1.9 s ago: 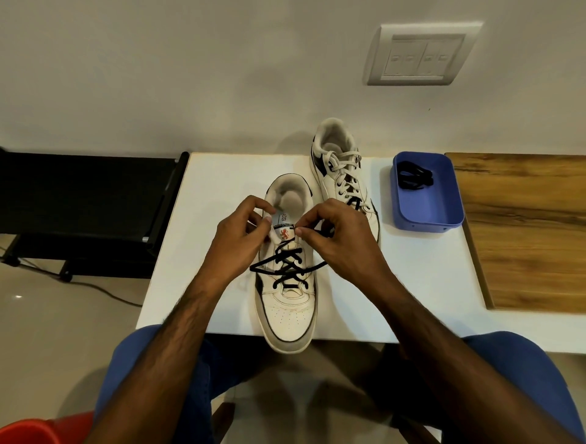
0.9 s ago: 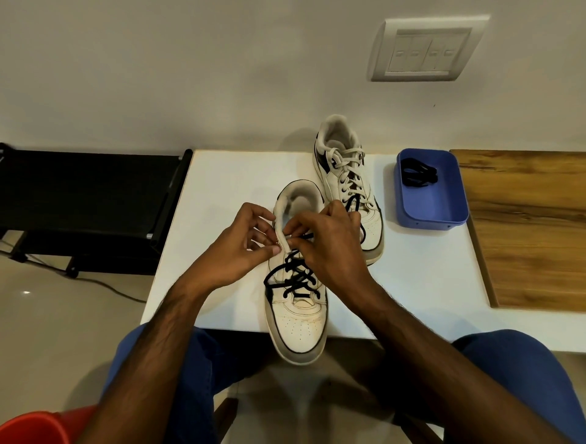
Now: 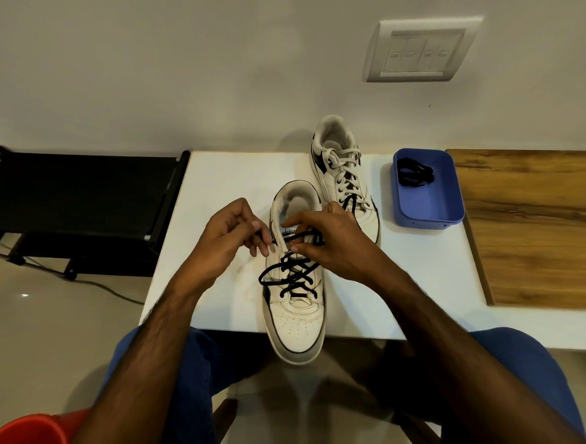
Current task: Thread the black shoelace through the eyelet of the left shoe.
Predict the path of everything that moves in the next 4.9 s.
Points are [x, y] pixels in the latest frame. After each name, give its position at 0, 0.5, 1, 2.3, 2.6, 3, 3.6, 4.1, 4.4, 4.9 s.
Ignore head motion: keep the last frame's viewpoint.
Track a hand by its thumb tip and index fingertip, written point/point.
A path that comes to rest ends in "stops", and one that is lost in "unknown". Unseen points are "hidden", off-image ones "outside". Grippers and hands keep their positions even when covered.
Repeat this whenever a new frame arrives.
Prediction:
black shoelace: [295, 268] [296, 269] [295, 268] [294, 265] [294, 266] [293, 264] [285, 253] [295, 252] [298, 260] [298, 258]
left hand: [254, 223]/[251, 231] [266, 227]/[262, 236] [279, 248]/[272, 254] [237, 215]/[241, 220] [276, 251]/[276, 255] [263, 225]/[256, 244] [264, 217]/[257, 231] [256, 221]/[247, 215] [303, 239]/[303, 197] [290, 234]/[284, 259]
right hand: [292, 245]/[284, 221] [311, 221]/[291, 222] [309, 220]/[290, 223] [307, 223]/[289, 228] [306, 223]/[289, 230] [306, 223]/[290, 230] [261, 245]/[269, 238] [333, 200]/[320, 194] [308, 227]/[295, 224] [317, 223]/[315, 219]

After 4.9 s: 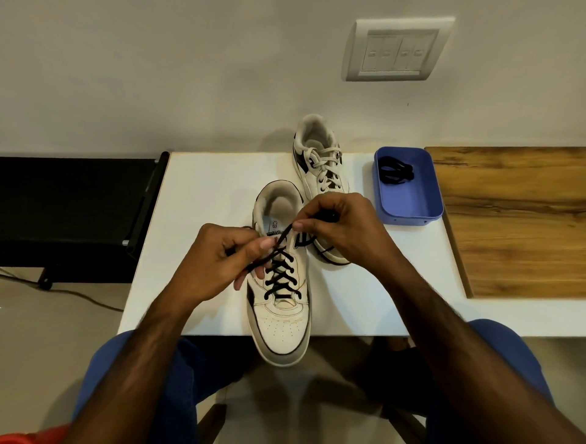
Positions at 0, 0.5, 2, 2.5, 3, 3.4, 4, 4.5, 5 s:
left hand: [270, 235]/[266, 260] [288, 239]/[288, 214] [285, 238]/[287, 234] [284, 238]/[287, 226] [287, 239]/[292, 228] [276, 240]/[278, 230] [293, 243]/[294, 219] [298, 250]/[299, 220] [299, 254]/[298, 221]
right hand: [299, 223]/[297, 219] [291, 229]/[289, 224] [306, 237]/[306, 236] [303, 240]/[304, 237] [302, 240]/[303, 237] [301, 242]/[300, 236] [299, 242]/[301, 238] [333, 218]/[331, 224] [308, 231]/[305, 226]

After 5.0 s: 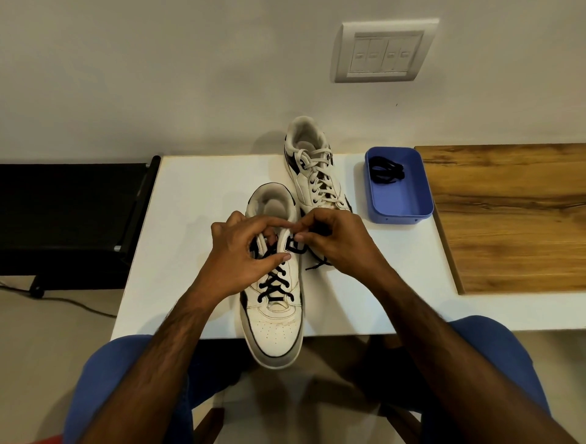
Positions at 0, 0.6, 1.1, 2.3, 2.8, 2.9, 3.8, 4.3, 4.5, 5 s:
black shoelace: [277, 268] [276, 271] [277, 271] [277, 272] [299, 242] [300, 242] [296, 254] [281, 264] [278, 266] [275, 269]
left hand: [292, 256]/[289, 222] [293, 264]/[290, 223] [292, 265]/[287, 224] [290, 264]/[290, 221] [291, 259]/[291, 240] [290, 258]/[290, 246] [302, 256]/[293, 251] [295, 242]/[285, 238] [296, 248]/[284, 247] [294, 241]/[284, 239]
right hand: [300, 233]/[297, 227] [288, 243]/[295, 235] [317, 204]/[319, 209] [299, 237]/[301, 244] [341, 191]/[334, 191] [341, 197]/[340, 184] [350, 171]/[353, 199] [298, 211]/[302, 231] [336, 175]/[330, 191] [292, 223]/[284, 217]

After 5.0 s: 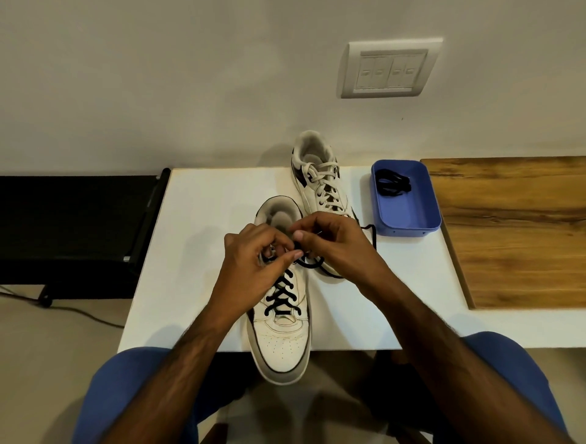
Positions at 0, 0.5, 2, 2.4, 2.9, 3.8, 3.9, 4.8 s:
left hand: [302, 254]/[292, 251] [279, 236]/[273, 244] [257, 239]/[264, 235] [255, 249]/[264, 236] [263, 258]/[266, 234] [217, 238]/[220, 243] [193, 229]/[193, 235] [262, 255]/[251, 260]
right hand: [300, 235]/[292, 230] [309, 230]/[313, 230] [273, 247]/[276, 245] [277, 253]/[270, 242] [276, 242]/[270, 243] [277, 238]/[253, 233] [282, 238]/[255, 234] [291, 235]/[257, 234]

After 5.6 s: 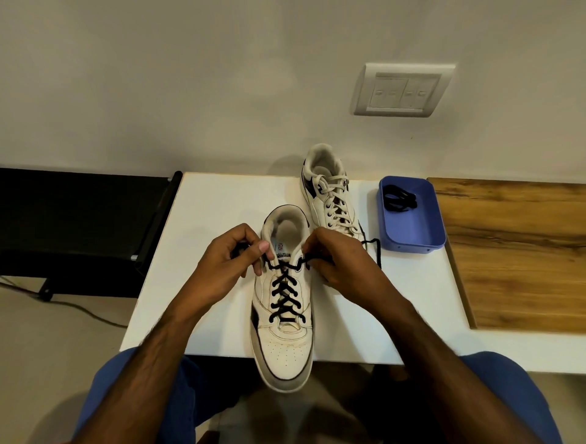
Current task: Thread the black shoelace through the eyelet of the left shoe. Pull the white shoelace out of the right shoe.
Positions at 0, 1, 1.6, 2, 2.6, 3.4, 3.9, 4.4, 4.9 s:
white sneaker with black laces: [284, 300] [284, 306] [284, 306] [284, 306] [284, 306] [284, 304] [247, 260] [232, 238] [235, 234]
white sneaker with white laces: [332, 211] [332, 211] [332, 211] [332, 211] [332, 211] [332, 211] [332, 211] [332, 211] [332, 228]
black shoelace: [286, 287] [283, 282] [287, 276] [287, 279] [287, 279] [234, 215] stops
left hand: [263, 242]/[259, 253] [276, 174]/[277, 189] [289, 219]/[294, 228] [278, 209]/[277, 215] [274, 220]/[279, 213] [279, 250]/[280, 235] [231, 245]/[233, 212] [246, 231]/[245, 196] [293, 254]/[302, 225]
right hand: [312, 260]/[306, 254] [265, 209]/[272, 199] [314, 151]/[288, 149] [299, 220]/[281, 215] [296, 229]/[296, 229] [288, 278]/[301, 244] [247, 241]/[263, 208] [286, 216]/[298, 188] [325, 228]/[344, 218]

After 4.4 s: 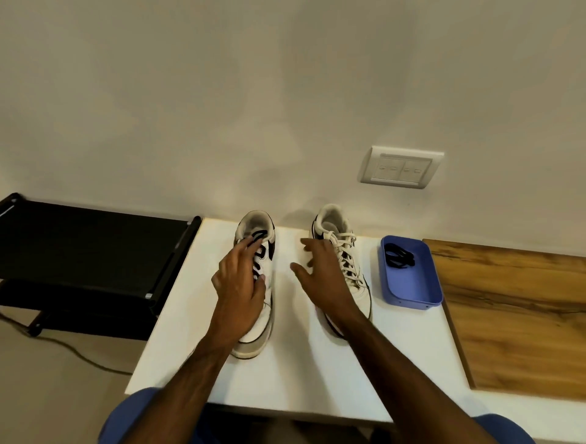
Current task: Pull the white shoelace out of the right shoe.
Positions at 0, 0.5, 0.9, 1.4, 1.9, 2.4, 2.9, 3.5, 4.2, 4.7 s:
white sneaker with white laces: [342, 269] [339, 280] [319, 339] stops
white shoelace: [346, 257] [346, 257] [346, 257] [317, 316] [318, 313] [317, 317] [318, 327] [317, 324] stops
left hand: [264, 278]/[266, 246] [305, 302]/[315, 276] [315, 306]/[311, 286] [293, 289]/[298, 284] [261, 277]/[263, 271] [277, 296]/[289, 281] [312, 290]/[309, 291] [303, 292]/[311, 294] stops
right hand: [301, 266]/[312, 242] [334, 280]/[351, 272] [311, 343]/[334, 323] [340, 295]/[336, 292] [371, 288]/[365, 286] [356, 311]/[355, 296] [317, 302]/[315, 296] [329, 292]/[328, 289] [326, 291]/[322, 289] [345, 282]/[345, 287]

